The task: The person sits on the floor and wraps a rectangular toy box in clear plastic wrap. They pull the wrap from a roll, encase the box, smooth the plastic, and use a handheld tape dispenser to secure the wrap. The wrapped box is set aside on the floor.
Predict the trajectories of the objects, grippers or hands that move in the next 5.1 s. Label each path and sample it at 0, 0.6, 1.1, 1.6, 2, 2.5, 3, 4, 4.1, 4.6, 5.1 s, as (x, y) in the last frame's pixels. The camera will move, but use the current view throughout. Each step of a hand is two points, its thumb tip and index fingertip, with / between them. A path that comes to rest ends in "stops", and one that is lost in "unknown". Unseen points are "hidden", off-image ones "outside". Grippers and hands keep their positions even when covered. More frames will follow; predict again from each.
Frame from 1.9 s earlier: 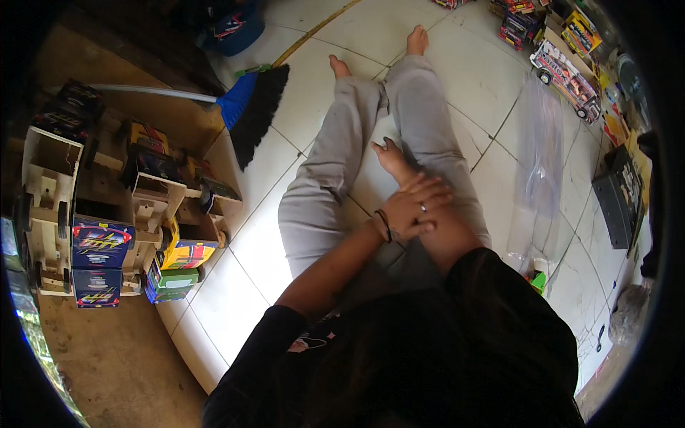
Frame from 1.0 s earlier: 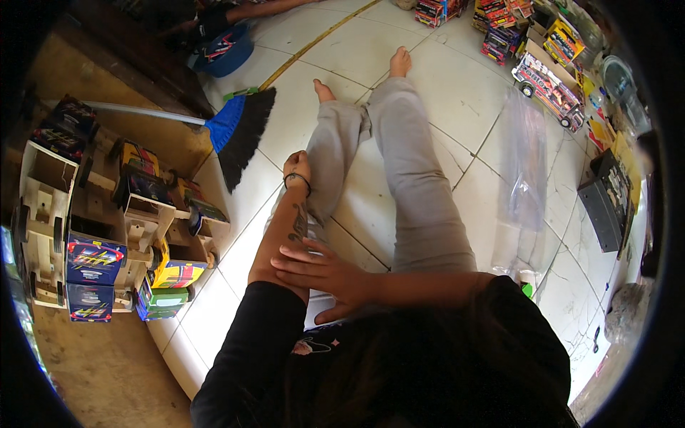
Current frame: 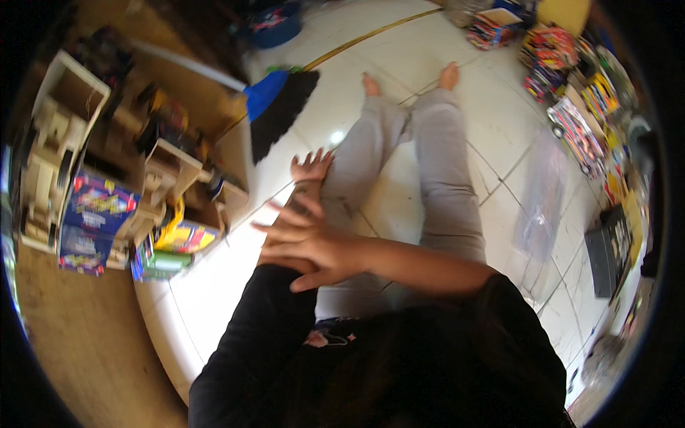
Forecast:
right hand: (288, 293)/(264, 252) (334, 300)/(307, 262) (347, 303)/(317, 266) (355, 308)/(326, 274) (345, 318)/(328, 258) (329, 283)/(316, 235) (347, 209)/(361, 188) (384, 188)/(396, 185) (382, 186)/(397, 176) (412, 98)/(430, 73) (402, 50)/(407, 20)

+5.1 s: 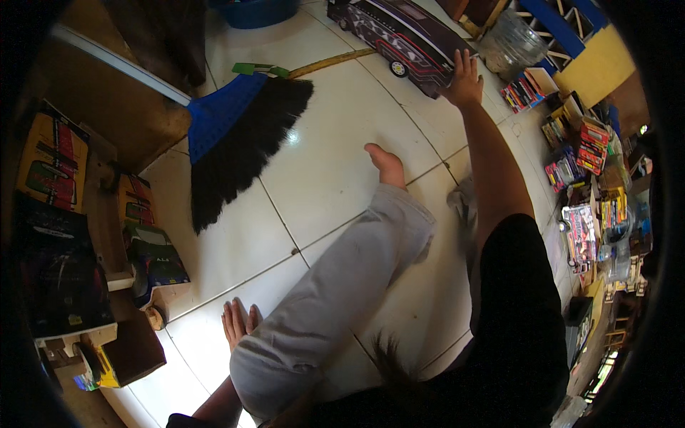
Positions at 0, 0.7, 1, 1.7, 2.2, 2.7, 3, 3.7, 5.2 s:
large dark purple toy bus: (405, 37) (370, 44) (361, 58) (370, 67) (491, 131) hidden (558, 381) (442, 362) (496, 400)
clear plastic wrap bag: (533, 323) (533, 323) (533, 323) (533, 323) (533, 323) (533, 323) (533, 323) (533, 323) (521, 296)
left hand: (278, 332)/(252, 308) (278, 326)/(251, 305) (240, 298)/(230, 282) (303, 215)/(284, 184) (376, 302)/(375, 267) (487, 318)/(499, 308) (318, 388)/(363, 372) outside/(371, 415) (359, 410)/(359, 388)
right hand: (438, 88)/(460, 52) (393, 87)/(410, 44) (384, 79)/(419, 55) (426, 69)/(434, 82) (535, 82)/(540, 97) unknown

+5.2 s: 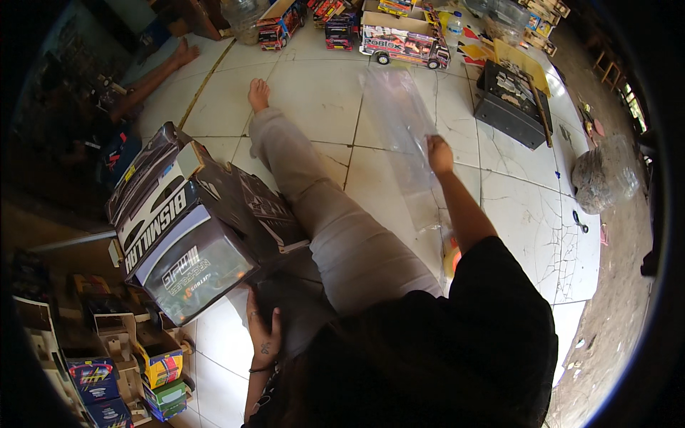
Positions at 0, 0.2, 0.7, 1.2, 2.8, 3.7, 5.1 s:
large dark purple toy bus: (203, 223) (209, 240) stops
clear plastic wrap bag: (402, 134) (419, 122) (466, 103) (496, 147) (442, 289) (270, 298) outside
left hand: (274, 308)/(251, 288) (291, 314)/(283, 301) (360, 272)/(364, 250) (397, 178)/(418, 176) (347, 149)/(345, 149) (130, 376)/(125, 357) (199, 358)/(208, 358)
right hand: (426, 136)/(429, 139) (456, 84)/(456, 90) outside (605, 108)/(592, 99) (513, 274)/(516, 260) (382, 193)/(365, 200) (257, 387)/(263, 371)

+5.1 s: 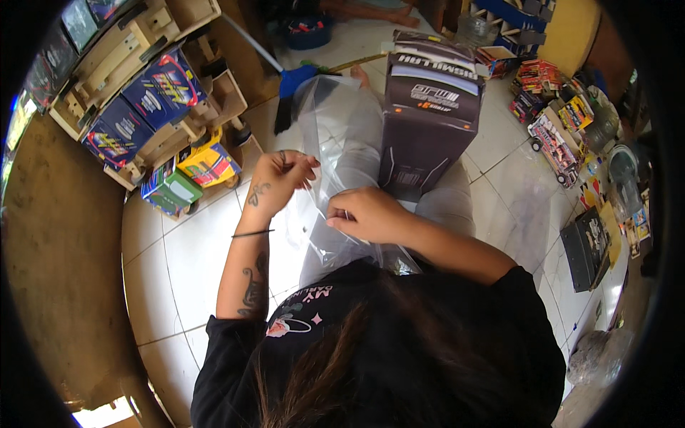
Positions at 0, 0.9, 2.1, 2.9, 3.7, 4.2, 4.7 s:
clear plastic wrap bag: (334, 171) (315, 185) (314, 193) (295, 202) (286, 153) (289, 129) hidden
left hand: (314, 159)/(312, 169) (326, 190)/(299, 199) (305, 231)/(304, 242) (243, 192)/(245, 214) (207, 123)/(202, 122) (239, 122)/(235, 121) unknown
right hand: (327, 224)/(343, 220) (342, 217)/(358, 222) (328, 188)/(333, 194) (328, 200)/(332, 182) (354, 102)/(357, 101) (303, 154)/(314, 150) unknown

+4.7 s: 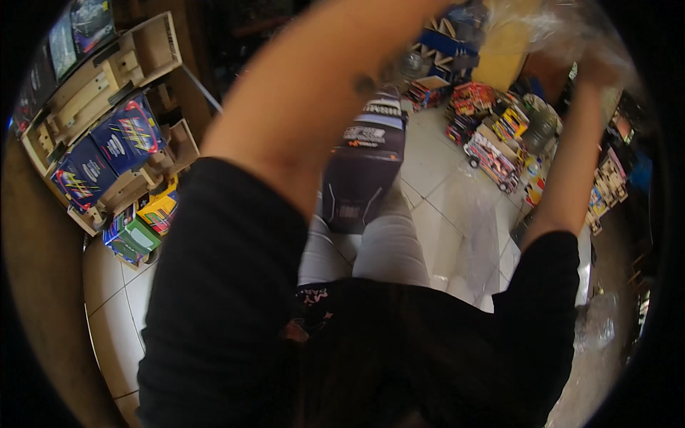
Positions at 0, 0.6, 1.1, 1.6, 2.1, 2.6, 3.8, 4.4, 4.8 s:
large dark purple toy bus: (366, 160) (366, 160) (366, 160) (366, 160) (366, 160) (366, 160) (366, 160) (368, 140) (385, 155)
clear plastic wrap bag: (546, 32) (543, 114) (515, 170) (491, 216) (452, 36) (361, 60) (396, 133) (415, 129) (405, 166)
left hand: outside (494, 52)/(492, 44) (486, 97)/(483, 100) (465, 158)/(456, 153) outside (300, 84)/(296, 75) (300, 173)/(301, 171) (327, 176)/(322, 172) (309, 194)/(309, 192)
right hand: (534, 44)/(532, 43) (589, 116)/(594, 111) (580, 148)/(584, 149) (550, 189)/(548, 189) unknown

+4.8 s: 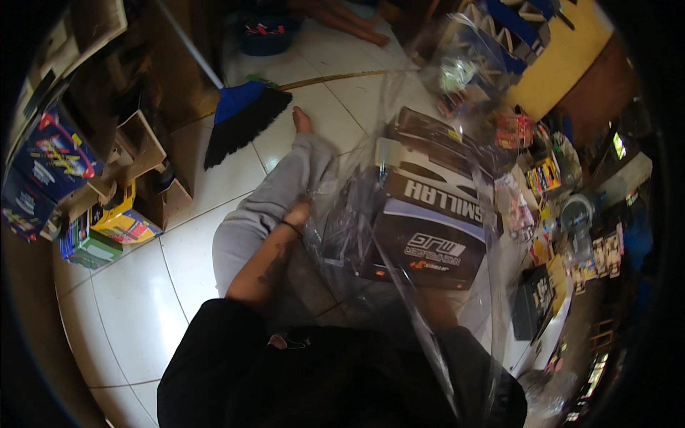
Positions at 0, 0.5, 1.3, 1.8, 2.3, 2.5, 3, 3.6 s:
large dark purple toy bus: (420, 205) (408, 208) (319, 194) (373, 279) (367, 276) (367, 276) (395, 310) (398, 303)
clear plastic wrap bag: (428, 198) (393, 236) (301, 168) (348, 276) (369, 281) (364, 277) (398, 298) (406, 272)
left hand: (306, 198)/(305, 193) (308, 245)/(313, 224) (293, 232)/(295, 226) (294, 366)/(297, 357) (220, 220)/(221, 166) (208, 190)/(209, 175) (114, 180)/(111, 174) (121, 158)/(119, 154)
right hand: (417, 269)/(410, 280) (426, 263)/(417, 276) (374, 160)/(385, 172) (316, 311)/(338, 296) (504, 239)/(512, 233) (497, 224)/(486, 229) (577, 246)/(563, 231) (566, 221)/(554, 223)

